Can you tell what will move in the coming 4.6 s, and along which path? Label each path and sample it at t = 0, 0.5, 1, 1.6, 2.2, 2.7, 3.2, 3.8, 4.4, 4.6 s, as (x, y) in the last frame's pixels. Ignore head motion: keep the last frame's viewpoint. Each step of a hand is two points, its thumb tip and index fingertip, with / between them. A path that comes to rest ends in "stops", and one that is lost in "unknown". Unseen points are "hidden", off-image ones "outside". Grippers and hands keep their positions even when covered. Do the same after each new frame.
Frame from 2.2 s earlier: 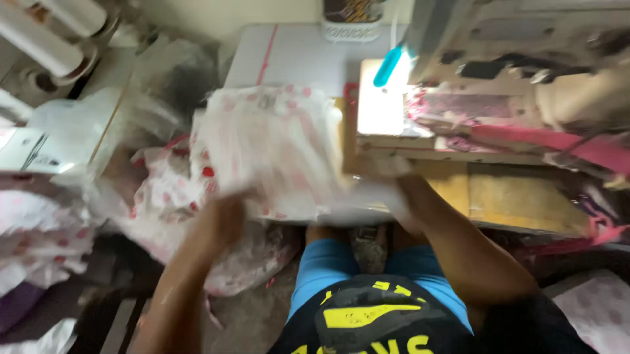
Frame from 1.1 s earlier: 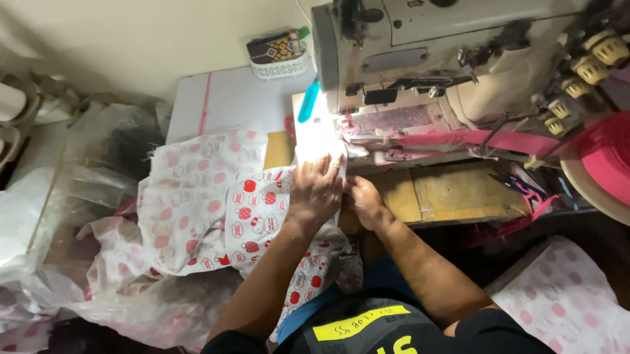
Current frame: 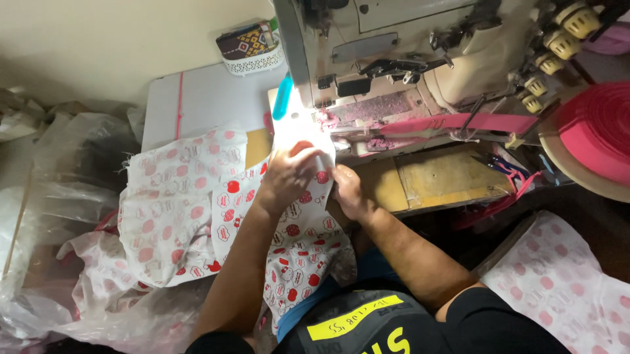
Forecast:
white fabric piece with red print: (285, 224) (294, 213) (298, 199) (302, 180) (297, 174) (286, 170) (280, 171) (282, 158) (300, 150) (296, 142)
left hand: (318, 163)/(328, 154) (326, 162)/(333, 147) (307, 200)/(308, 189) (290, 147)/(285, 148) (319, 147)/(310, 125) (303, 144)/(301, 134) (325, 162)/(327, 148) (320, 165)/(327, 156) (288, 176)/(285, 167) (292, 138)/(273, 111)
right hand: (330, 165)/(328, 176) (316, 194)/(316, 193) (328, 182)/(330, 177) (321, 173)/(321, 169) (320, 164)/(318, 166) (315, 187)/(318, 188) (319, 178)/(325, 172) (330, 182)/(335, 191) (339, 166)/(343, 170) (307, 175)/(311, 172)

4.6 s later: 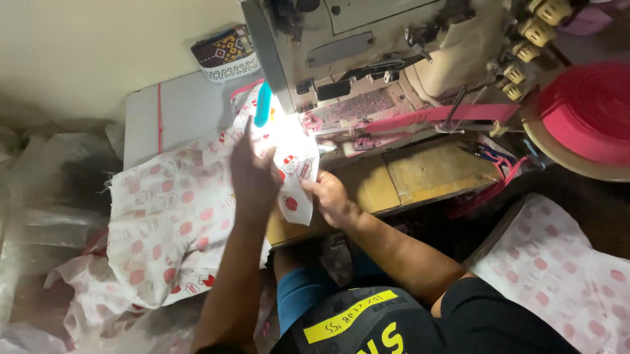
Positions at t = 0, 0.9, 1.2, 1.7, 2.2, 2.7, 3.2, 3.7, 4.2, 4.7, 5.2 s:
white fabric piece with red print: (278, 148) (241, 133) (231, 131) stops
white fabric piece with red print: hidden hidden hidden (164, 225) (173, 221) (268, 247) (252, 240) (255, 265) (277, 254) (287, 238) (300, 222)
left hand: (275, 143)/(253, 117) (292, 111)/(278, 96) (213, 231)/(213, 223) (234, 276)/(233, 276) (159, 271)/(150, 267) (197, 229)/(198, 208) (253, 188)/(257, 186) (218, 174)/(211, 181) (266, 211)/(259, 186) (301, 172)/(298, 152) (303, 153)/(296, 129)
right hand: (295, 178)/(298, 176) (323, 174)/(323, 179) (333, 187)/(331, 184) (235, 232)/(217, 236) (238, 213)/(232, 211) (288, 191)/(288, 176) (278, 189)/(259, 177) (298, 335)/(296, 343) (279, 192)/(285, 191) (312, 170)/(312, 174) (310, 184)/(311, 183)

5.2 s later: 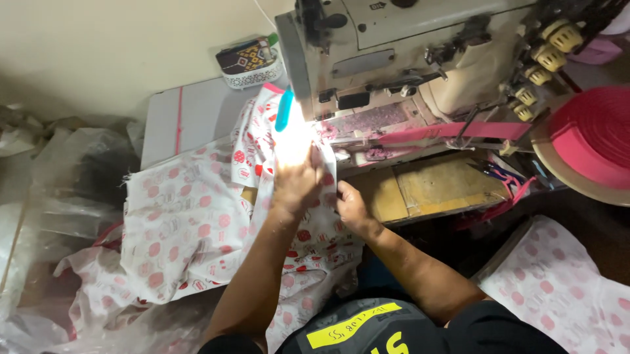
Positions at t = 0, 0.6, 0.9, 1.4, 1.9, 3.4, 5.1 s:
white fabric piece with red print: (310, 231) (320, 216) (309, 214) (295, 206) (292, 194) (288, 189) (258, 141)
left hand: (317, 165)/(313, 141) (307, 228)/(307, 221) (278, 179)/(278, 179) (320, 173)/(312, 153) (299, 125)/(279, 113) (311, 143)/(296, 134) (310, 158)/(289, 135)
right hand: (321, 195)/(323, 193) (341, 189)/(343, 195) (338, 177)/(338, 176) (321, 185)/(324, 186) (313, 187)/(314, 191) (332, 190)/(331, 198) (347, 194)/(344, 192)

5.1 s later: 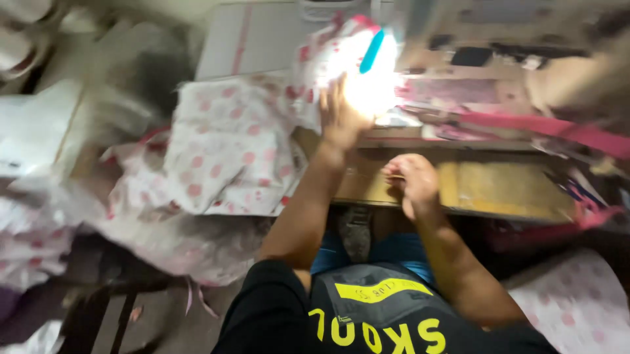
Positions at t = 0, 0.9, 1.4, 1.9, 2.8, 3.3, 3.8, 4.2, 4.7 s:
white fabric piece with red print: hidden (226, 145) (324, 275) (327, 159) (343, 154) (369, 194) (354, 172) (323, 143) (315, 140)
left hand: (371, 115)/(358, 84) (264, 196)/(262, 188) (261, 267)/(267, 250) (379, 150)/(388, 122) (373, 139)/(388, 119) (327, 229)/(344, 197) (308, 173)/(333, 161) (349, 117)/(359, 110) (378, 107)/(368, 98)
right hand: (400, 163)/(397, 161) (265, 185)/(258, 167) (387, 192)/(385, 189) (373, 165)/(381, 157) (366, 167)/(362, 164) (407, 171)/(402, 163) (409, 159)/(410, 163) (364, 141)/(368, 137) (384, 131)/(381, 134)

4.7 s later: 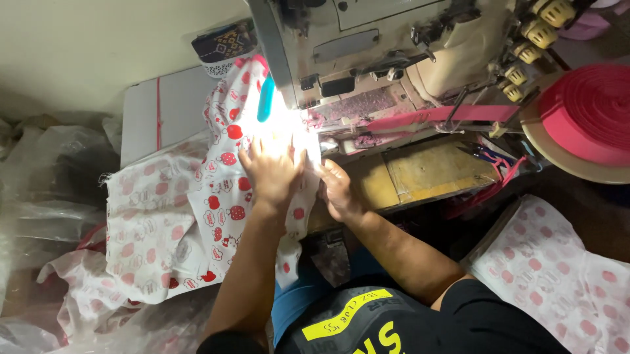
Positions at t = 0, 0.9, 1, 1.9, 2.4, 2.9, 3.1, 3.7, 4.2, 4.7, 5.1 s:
white fabric piece with red print: (251, 192) (254, 179) (254, 174) (278, 156) (264, 147) (238, 140) (234, 140) (255, 126) stops
stack of printed fabric pieces: (159, 226) (159, 226) (159, 226) (159, 226) (159, 226) (159, 226) (159, 226) (156, 228) (146, 277) (189, 225) (190, 228)
left hand: (298, 144)/(287, 138) (320, 162)/(316, 138) (313, 159)/(318, 145) (277, 150)/(272, 136) (308, 169)/(305, 148) (294, 126)/(265, 109) (283, 151)/(256, 125) (180, 287)/(192, 278) (155, 315)/(160, 302) (211, 219)/(198, 203) (199, 217)/(189, 202)
right hand: (312, 163)/(310, 166) (308, 183)/(305, 179) (306, 182)/(304, 183) (325, 166)/(330, 170) (308, 183)/(309, 181) (317, 173)/(316, 175) (313, 195)/(310, 198) (203, 268)/(167, 251) (182, 272)/(156, 268) (219, 156)/(204, 137) (237, 181)/(223, 158)

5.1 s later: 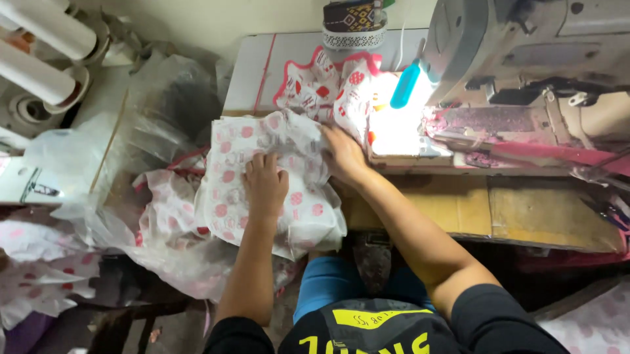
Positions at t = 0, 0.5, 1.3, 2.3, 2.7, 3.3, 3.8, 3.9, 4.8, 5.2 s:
white fabric piece with red print: hidden hidden (267, 192) (271, 187) (272, 187) (277, 189) (288, 193) (286, 191) (265, 183) (266, 185)
left hand: (282, 175)/(278, 158) (287, 158)/(283, 154) (295, 134)/(293, 137) (293, 143)/(295, 141) (292, 143)/(291, 143) (285, 158)/(284, 144) (278, 179)/(285, 175) (276, 173)/(280, 170) (307, 151)/(307, 147) (294, 154)/(296, 149)
right hand: (323, 152)/(319, 127) (327, 140)/(327, 122) (328, 137)/(328, 132) (318, 140)/(323, 132) (313, 138)/(322, 130) (325, 153)/(322, 155) (352, 206)/(356, 190) (328, 207)/(335, 188) (324, 157)/(321, 156) (307, 155)/(315, 149)

